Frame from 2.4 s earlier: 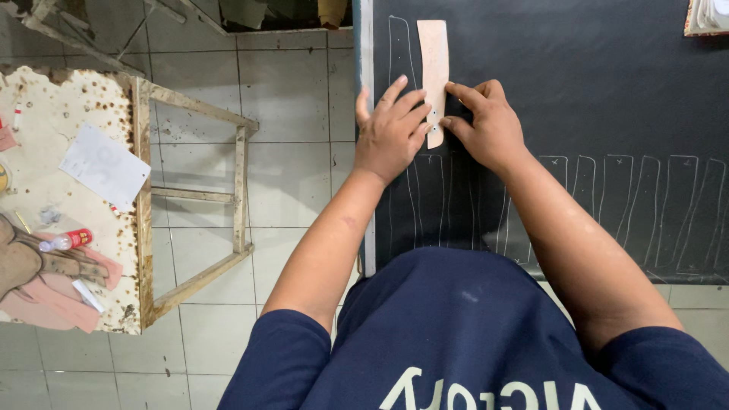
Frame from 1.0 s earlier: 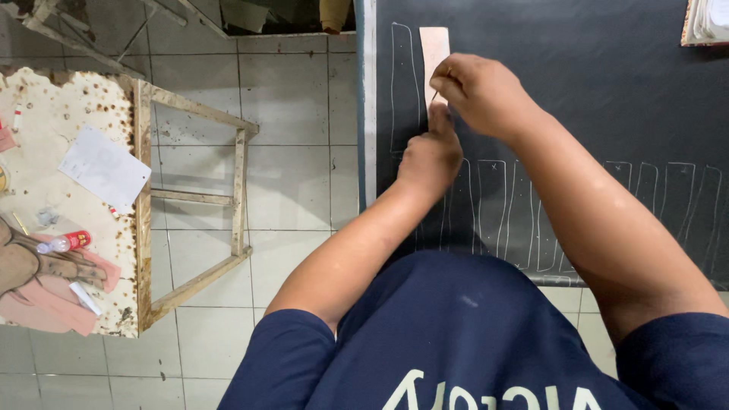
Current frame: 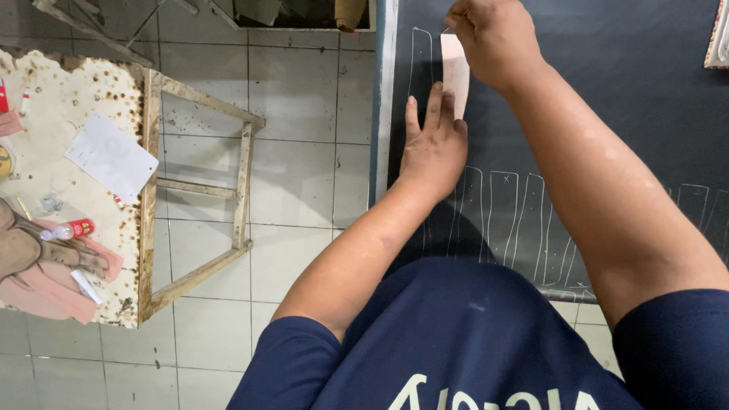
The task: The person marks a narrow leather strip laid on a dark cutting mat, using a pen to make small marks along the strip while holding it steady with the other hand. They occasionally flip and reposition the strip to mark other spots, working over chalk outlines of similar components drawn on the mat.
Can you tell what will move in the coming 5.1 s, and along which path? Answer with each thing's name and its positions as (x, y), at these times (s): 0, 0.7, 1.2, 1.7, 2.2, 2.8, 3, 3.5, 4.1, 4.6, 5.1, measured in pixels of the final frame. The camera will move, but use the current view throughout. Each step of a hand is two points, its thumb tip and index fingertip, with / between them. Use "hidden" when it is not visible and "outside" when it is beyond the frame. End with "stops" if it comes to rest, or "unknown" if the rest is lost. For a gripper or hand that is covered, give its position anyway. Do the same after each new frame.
pale pink pattern strip: (456, 93) (450, 94) (444, 95) (440, 97) (443, 98) (440, 99) (437, 98) (432, 98) (407, 83) (448, 130) (456, 104)
thin gold marking pen: (451, 26) (471, 88) (458, 152) (445, 160) (444, 130) (449, 130) (450, 135) (468, 140) (504, 123) (491, 142) (490, 129)
left hand: (451, 141)/(449, 134) (437, 140)/(450, 122) (439, 142)/(443, 106) (438, 146)/(441, 109) (422, 116)/(440, 114) (427, 125)/(437, 114) (426, 125)/(434, 113) (446, 132)/(426, 103) (396, 117)/(390, 102) (433, 118)/(435, 119) (439, 152)/(444, 114)
right hand: (454, 20)/(455, 21) (474, 88)/(480, 83) (459, 156)/(462, 152) (448, 168)/(448, 161) (443, 135)/(443, 132) (450, 133)/(454, 128) (450, 135)/(454, 130) (464, 137)/(464, 141) (493, 122)/(483, 123) (486, 134)/(473, 149) (465, 133)/(468, 129)

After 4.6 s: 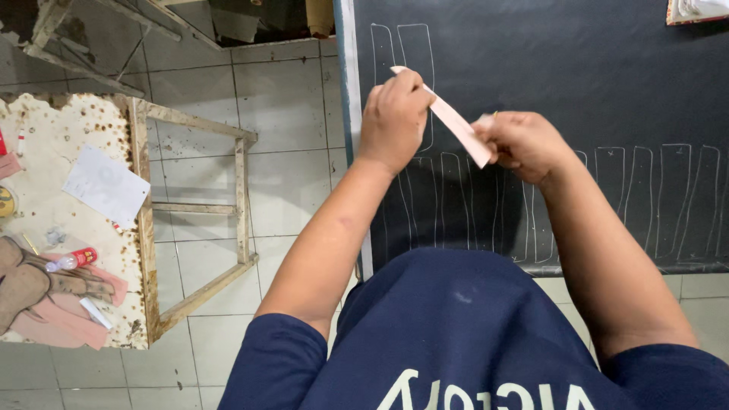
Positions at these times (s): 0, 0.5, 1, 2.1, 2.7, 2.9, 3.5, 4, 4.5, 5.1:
pale pink pattern strip: (444, 114) (450, 88) (451, 85) (452, 83) (452, 88) (453, 87) (457, 85) (459, 87) stops
thin gold marking pen: (490, 123) (487, 110) (485, 115) (486, 115) (483, 117) (472, 82) (449, 100) (455, 23) (458, 19) (483, 121)
left hand: (428, 103)/(429, 104) (438, 138)/(439, 99) (438, 137)/(440, 95) (439, 134)/(441, 94) (440, 136)/(449, 118) (451, 139)/(449, 130) (455, 142)/(453, 118) (460, 141)/(457, 124) (459, 140)/(455, 126) (452, 139)/(461, 120)
right hand: (484, 115)/(472, 132) (462, 116)/(465, 113) (467, 123)/(467, 108) (466, 126)/(469, 108) (468, 124)/(468, 112) (475, 89)/(472, 82) (446, 87)/(453, 87) (460, 16)/(463, 20) (465, 10)/(467, 17) (487, 117)/(492, 114)

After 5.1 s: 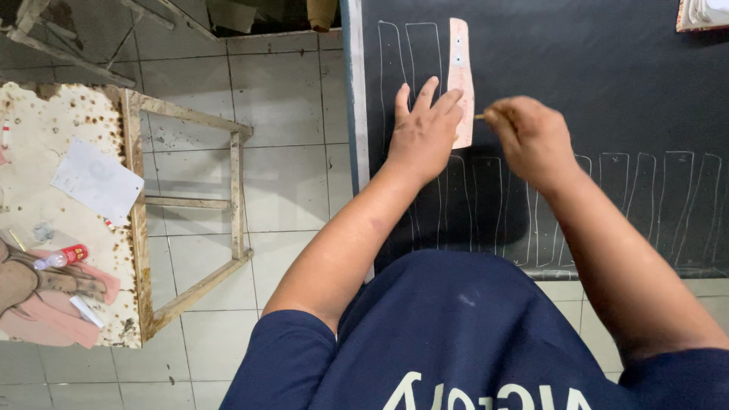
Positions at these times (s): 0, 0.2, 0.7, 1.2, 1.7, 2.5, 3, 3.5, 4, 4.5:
pale pink pattern strip: (461, 83) (459, 82) (458, 81) (457, 83) (458, 85) (458, 83) (458, 83) (467, 76) (500, 110) (467, 73)
thin gold marking pen: (483, 116) (483, 137) (480, 143) (453, 148) (478, 83) (465, 37) (503, 35) (501, 71) (531, 100) (500, 65)
left hand: (451, 134)/(460, 115) (452, 136)/(462, 97) (452, 137)/(453, 100) (430, 108)/(453, 99) (449, 125)/(449, 101) (449, 125)/(450, 99) (449, 124)/(448, 95) (452, 118)/(443, 67) (437, 112)/(426, 67) (435, 113)/(427, 68)
right hand: (488, 113)/(492, 110) (487, 136)/(490, 132) (484, 143)/(487, 139) (457, 149)/(460, 145) (481, 84)/(484, 82) (472, 33)/(474, 33) (495, 42)/(488, 50) (478, 77)/(477, 76) (506, 108)/(508, 101) (478, 76)/(489, 65)

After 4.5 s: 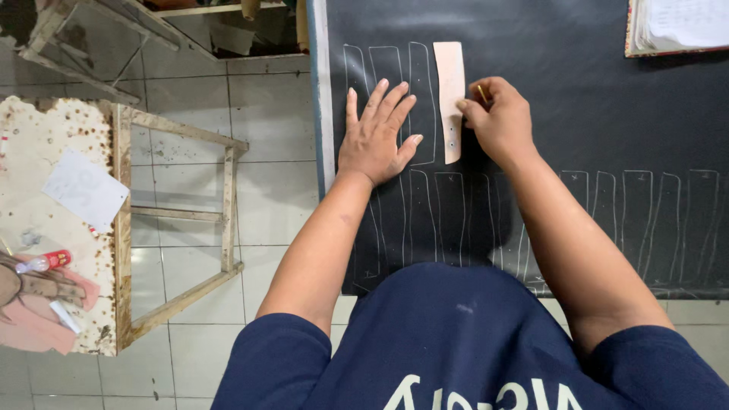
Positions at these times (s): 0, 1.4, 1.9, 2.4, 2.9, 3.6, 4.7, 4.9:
thin gold marking pen: (482, 95) (472, 118) (472, 117) (473, 99) (442, 115) (444, 38) (469, 159) (467, 162)
left hand: (419, 138)/(412, 96) (443, 154)/(438, 116) (443, 152)/(440, 115) (442, 147)/(446, 131) (452, 157)/(447, 123) (455, 146)/(452, 138) (448, 148)/(452, 114) (448, 148)/(452, 118)
right hand: (461, 105)/(472, 94) (458, 147)/(462, 110) (459, 146)/(463, 109) (464, 104)/(469, 103) (436, 105)/(442, 102) (446, 30)/(450, 29) (469, 163)/(472, 158) (466, 166)/(470, 162)

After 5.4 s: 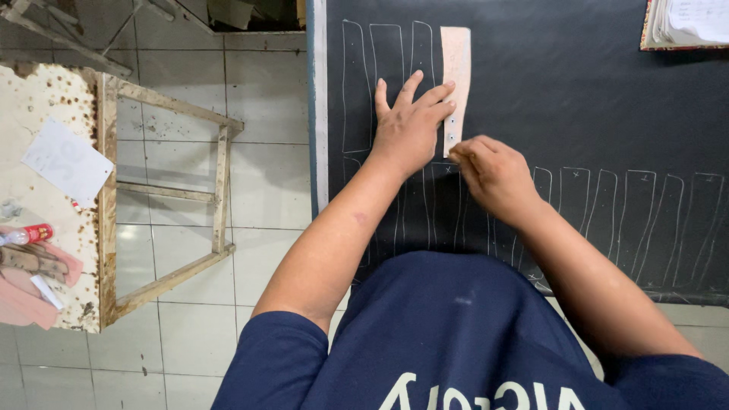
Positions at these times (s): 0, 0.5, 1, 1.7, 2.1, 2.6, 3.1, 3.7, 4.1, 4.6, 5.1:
pale pink pattern strip: (457, 91) (456, 92) (454, 91) (431, 75) (486, 129) (485, 95) stops
thin gold marking pen: (454, 156) (462, 121) (463, 137) (529, 147) (534, 140) (513, 132) (517, 135) (520, 135) (519, 136) (510, 114) (481, 110)
left hand: (438, 123)/(453, 106) (427, 116)/(450, 108) (432, 116)/(449, 106) (426, 114)/(408, 81) (452, 113)/(457, 114) (466, 146)/(470, 102) (465, 146)/(472, 104) (465, 146)/(473, 105) (466, 146)/(472, 105) (471, 148)/(479, 137) (487, 151)/(476, 131)
right hand: (453, 156)/(458, 152) (468, 119)/(473, 115) (467, 138)/(469, 135) (521, 152)/(505, 142) (532, 128)/(508, 144) (490, 131)/(498, 123) (496, 138)/(497, 124) (497, 142)/(497, 125) (497, 142)/(496, 124) (510, 117)/(505, 111) (479, 101)/(482, 101)

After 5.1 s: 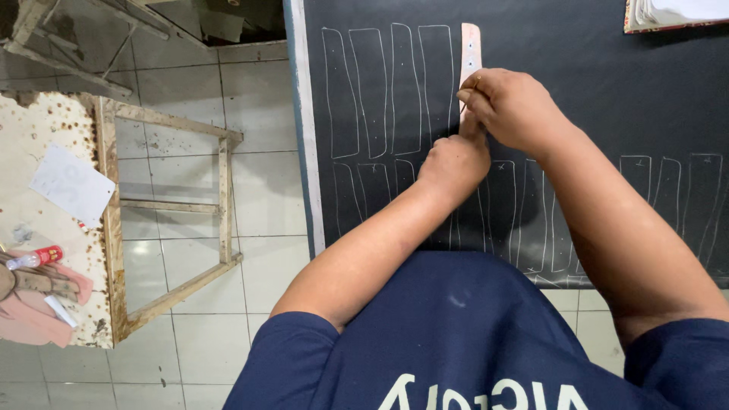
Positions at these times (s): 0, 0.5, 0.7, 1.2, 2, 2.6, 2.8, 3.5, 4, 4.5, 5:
pale pink pattern strip: (472, 88) (474, 90) (474, 92) (475, 90) (474, 89) (475, 90) (474, 90) (474, 93) (472, 92) (469, 96) (473, 104)
thin gold marking pen: (466, 104) (463, 99) (464, 64) (472, 21) (494, 149) (466, 154) (471, 113) (480, 67) (479, 48) (475, 30) (490, 25)
left hand: (479, 144)/(466, 124) (475, 143)/(472, 122) (478, 146)/(477, 135) (478, 143)/(476, 135) (465, 131)/(475, 112) (458, 117)/(472, 93) (449, 106)/(470, 95) (462, 130)/(469, 95) (467, 137)/(466, 98) (467, 138)/(458, 84) (464, 148)/(448, 87)
right hand: (463, 95)/(466, 94) (458, 85)/(465, 83) (463, 62)/(471, 61) (479, 15)/(480, 16) (499, 150)/(501, 146) (474, 155)/(473, 150) (472, 119)/(476, 115) (485, 65)/(488, 61) (486, 42)/(487, 39) (461, 63)/(473, 27) (473, 43)/(488, 22)

